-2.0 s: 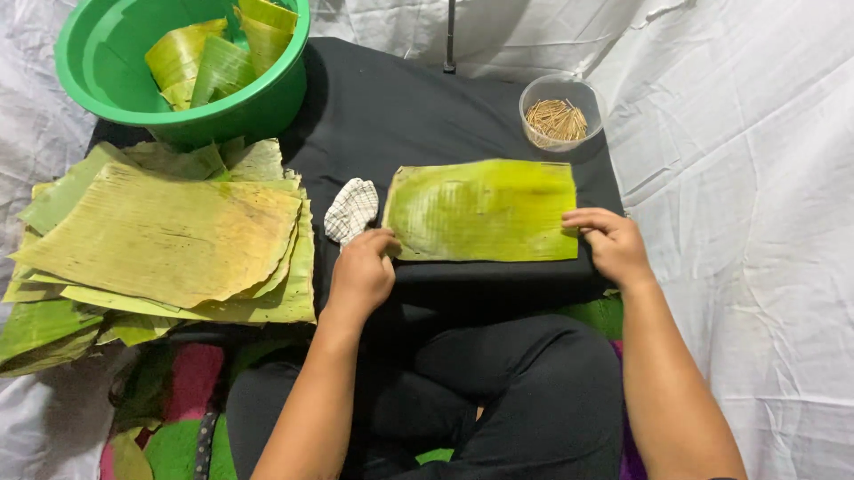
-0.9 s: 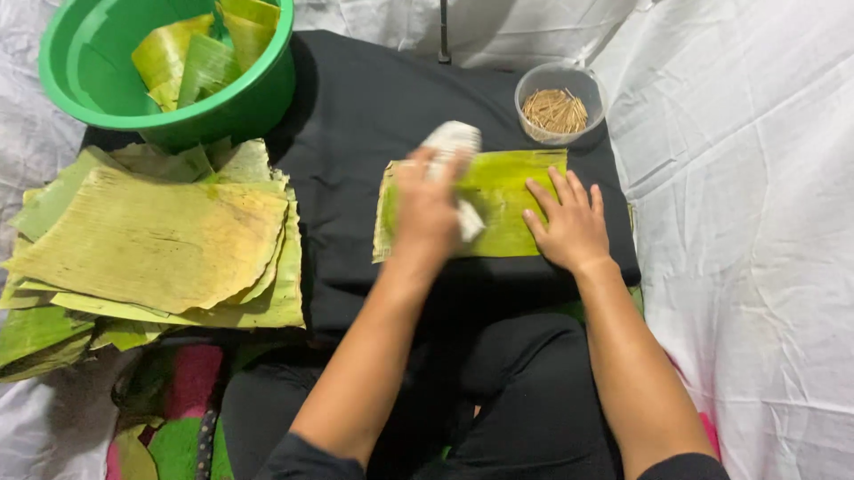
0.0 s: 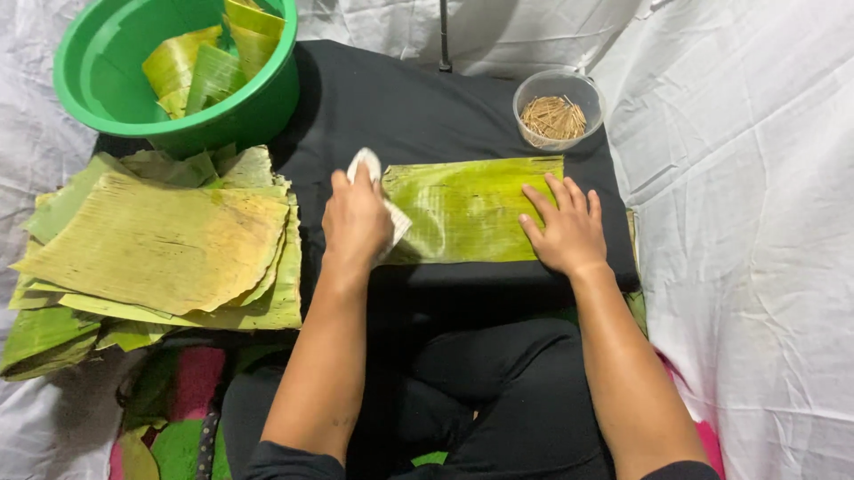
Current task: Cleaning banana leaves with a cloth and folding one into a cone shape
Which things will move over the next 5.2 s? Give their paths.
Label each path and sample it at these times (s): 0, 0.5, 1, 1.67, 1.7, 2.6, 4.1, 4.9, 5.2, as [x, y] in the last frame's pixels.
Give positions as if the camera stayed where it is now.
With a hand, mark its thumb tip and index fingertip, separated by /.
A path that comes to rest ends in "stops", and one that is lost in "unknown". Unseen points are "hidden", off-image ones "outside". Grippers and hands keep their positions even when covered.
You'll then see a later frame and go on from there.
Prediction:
white checkered cloth: [375, 200] [482, 206] [380, 212] [455, 188] [443, 186] [457, 209] [464, 208] [391, 197] [503, 194]
left hand: [375, 186]/[362, 166] [493, 210]/[495, 185] [380, 195]/[369, 174] [465, 188]/[459, 164] [453, 185]/[447, 162] [465, 208]/[466, 186] [476, 208]/[477, 176] [401, 186]/[386, 164] [523, 195]/[516, 167]

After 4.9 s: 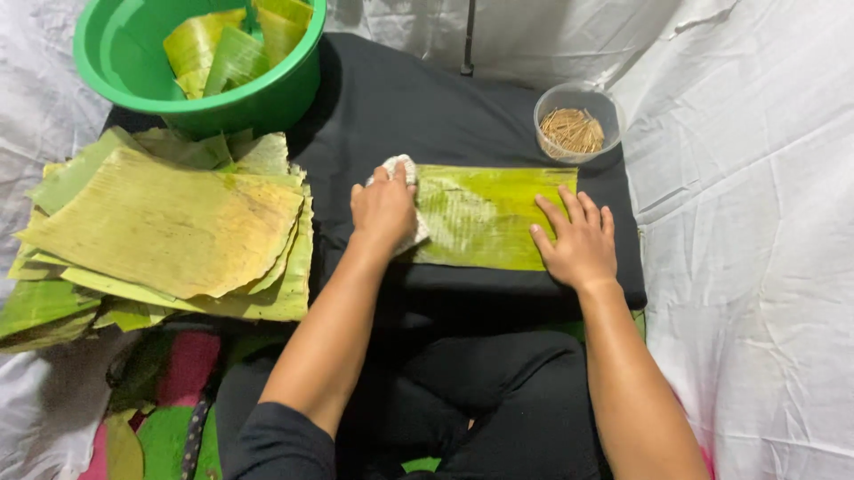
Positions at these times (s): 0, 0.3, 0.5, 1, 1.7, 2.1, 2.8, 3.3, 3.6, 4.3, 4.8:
white checkered cloth: [403, 197] [518, 204] [495, 200] [410, 177] [426, 212] [469, 209] [384, 224] [498, 233] [391, 219] [435, 196] [487, 194]
left hand: [414, 188]/[400, 165] [536, 206]/[530, 178] [505, 201]/[498, 176] [417, 166]/[400, 142] [438, 210]/[430, 186] [475, 208]/[471, 177] [399, 219]/[386, 192] [515, 236]/[510, 207] [410, 215]/[399, 190] [445, 190]/[438, 169] [497, 186]/[488, 154]

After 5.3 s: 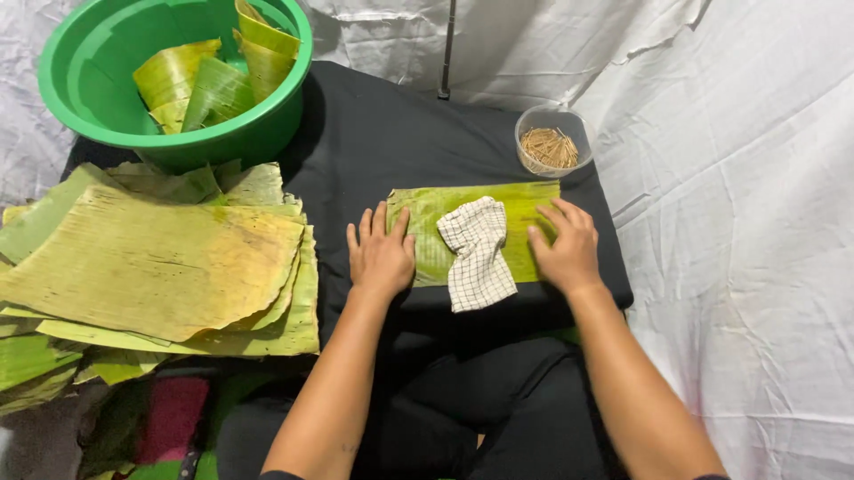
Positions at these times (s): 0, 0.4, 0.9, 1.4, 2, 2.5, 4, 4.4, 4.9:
white checkered cloth: [476, 251] [483, 238] [556, 220] [474, 230] [447, 211] [523, 213] [440, 214] [470, 229] [545, 202]
right hand: [531, 230]/[539, 209] [454, 252]/[456, 221] [562, 215]/[553, 191] [476, 242]/[464, 217] [465, 227]/[439, 195] [526, 217]/[515, 194] [467, 230]/[436, 197] [478, 238]/[466, 216] [564, 214]/[554, 180]

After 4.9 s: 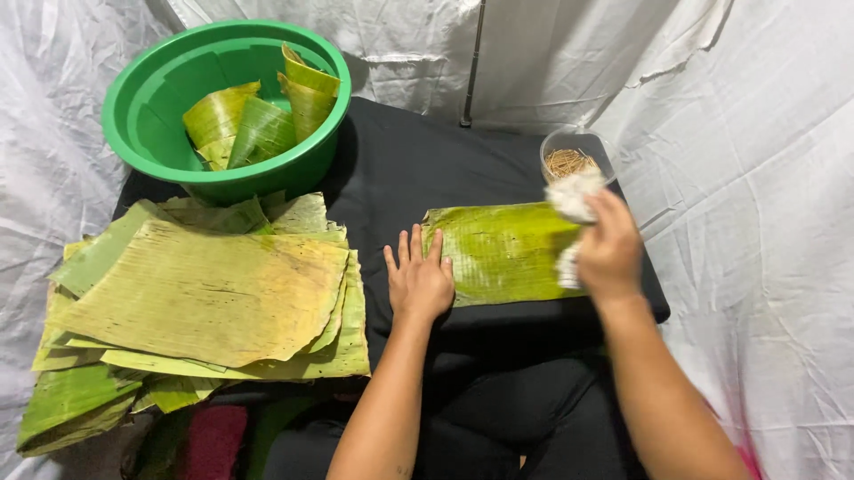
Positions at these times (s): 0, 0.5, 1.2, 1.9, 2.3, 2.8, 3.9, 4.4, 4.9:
white checkered cloth: [574, 220] [471, 250] [476, 232] [574, 231] [468, 259] [609, 244] [584, 232] [458, 251] [590, 238]
right hand: [596, 230]/[584, 198] [481, 257]/[458, 234] [491, 242]/[464, 219] [587, 232]/[570, 213] [467, 268]/[453, 243] [627, 249]/[618, 228] [604, 239]/[586, 216] [469, 262]/[446, 239] [609, 242]/[591, 229]

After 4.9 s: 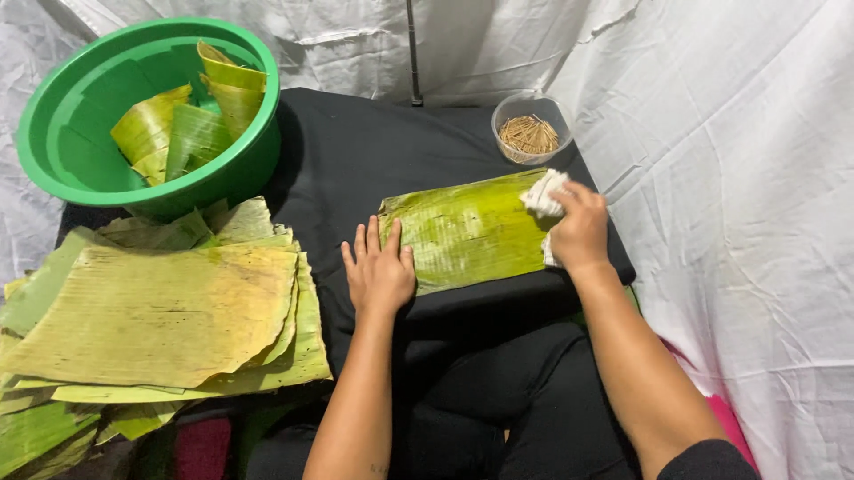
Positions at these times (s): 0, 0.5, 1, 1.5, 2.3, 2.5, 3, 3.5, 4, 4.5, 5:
green rectangular banana leaf: [474, 231] [474, 231] [474, 231] [474, 231] [474, 231] [474, 231] [470, 233] [476, 246] [473, 211] [472, 269] [465, 265]
white checkered cloth: [548, 209] [411, 218] [532, 208] [440, 253] [414, 236] [470, 214] [574, 227] [614, 257] stops
left hand: [408, 250]/[397, 222] [407, 249]/[395, 232] [406, 249]/[395, 224] [407, 253]/[396, 223] [408, 251]/[395, 230] [407, 251]/[395, 224] [403, 249]/[389, 219] [403, 249]/[393, 231] [370, 242]/[374, 249] [380, 322]/[391, 313] [377, 321]/[384, 305]
right hand: [570, 211]/[551, 199] [427, 227]/[406, 211] [565, 209]/[542, 191] [459, 251]/[439, 240] [421, 239]/[394, 229] [481, 224]/[460, 208] [568, 221]/[552, 210] [546, 215]/[579, 165] [571, 167]/[570, 162] [575, 263]/[571, 235] [520, 220]/[525, 191]

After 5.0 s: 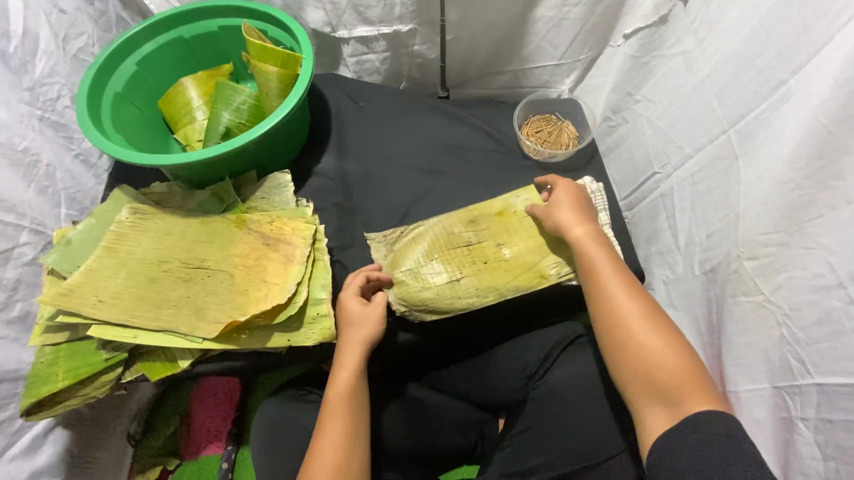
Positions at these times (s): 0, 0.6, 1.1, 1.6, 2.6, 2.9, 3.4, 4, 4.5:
green rectangular banana leaf: [472, 252] [483, 227] [480, 235] [493, 251] [499, 301] [472, 257] [492, 260] [492, 243] [488, 236]
left hand: [382, 295]/[390, 280] [407, 245]/[405, 228] [396, 248]/[396, 228] [419, 234]/[433, 220] [450, 343]/[461, 323] [436, 361]/[447, 264] [484, 341]/[474, 285] [466, 303]/[477, 283] [458, 287]/[482, 282]
right hand: [530, 212]/[538, 185] [545, 182]/[550, 173] [543, 210]/[552, 194] [529, 219]/[517, 227] [498, 263]/[483, 236] [547, 210]/[556, 180] [540, 224]/[546, 196] [530, 245]/[516, 221] [536, 206]/[528, 199]

